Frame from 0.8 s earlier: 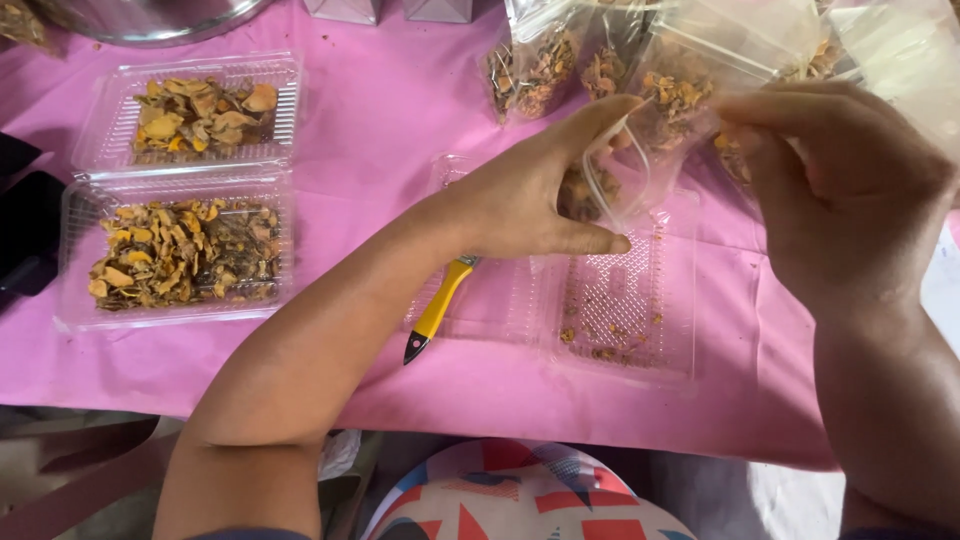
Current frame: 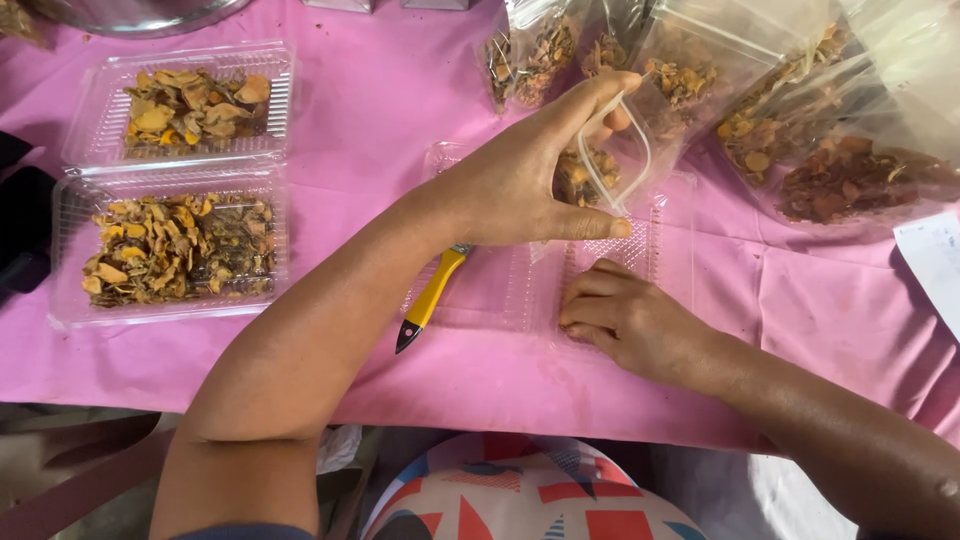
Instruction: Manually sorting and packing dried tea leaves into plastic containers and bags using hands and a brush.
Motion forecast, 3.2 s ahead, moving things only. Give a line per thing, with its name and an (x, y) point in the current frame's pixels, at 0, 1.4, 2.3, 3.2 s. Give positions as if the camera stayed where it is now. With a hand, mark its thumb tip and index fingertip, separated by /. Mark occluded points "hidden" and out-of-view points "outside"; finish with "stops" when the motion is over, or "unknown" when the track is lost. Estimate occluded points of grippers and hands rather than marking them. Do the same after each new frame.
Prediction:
small clear zip bag of dried leaves: (600, 162) (623, 158) (636, 159) (648, 176)
left hand: (625, 236)/(637, 79) (647, 232)/(645, 79) (618, 123)/(614, 119) (632, 154)/(636, 146)
right hand: (562, 330)/(571, 335) (633, 193)/(663, 122) (669, 166)/(667, 116) (666, 167)/(666, 128)

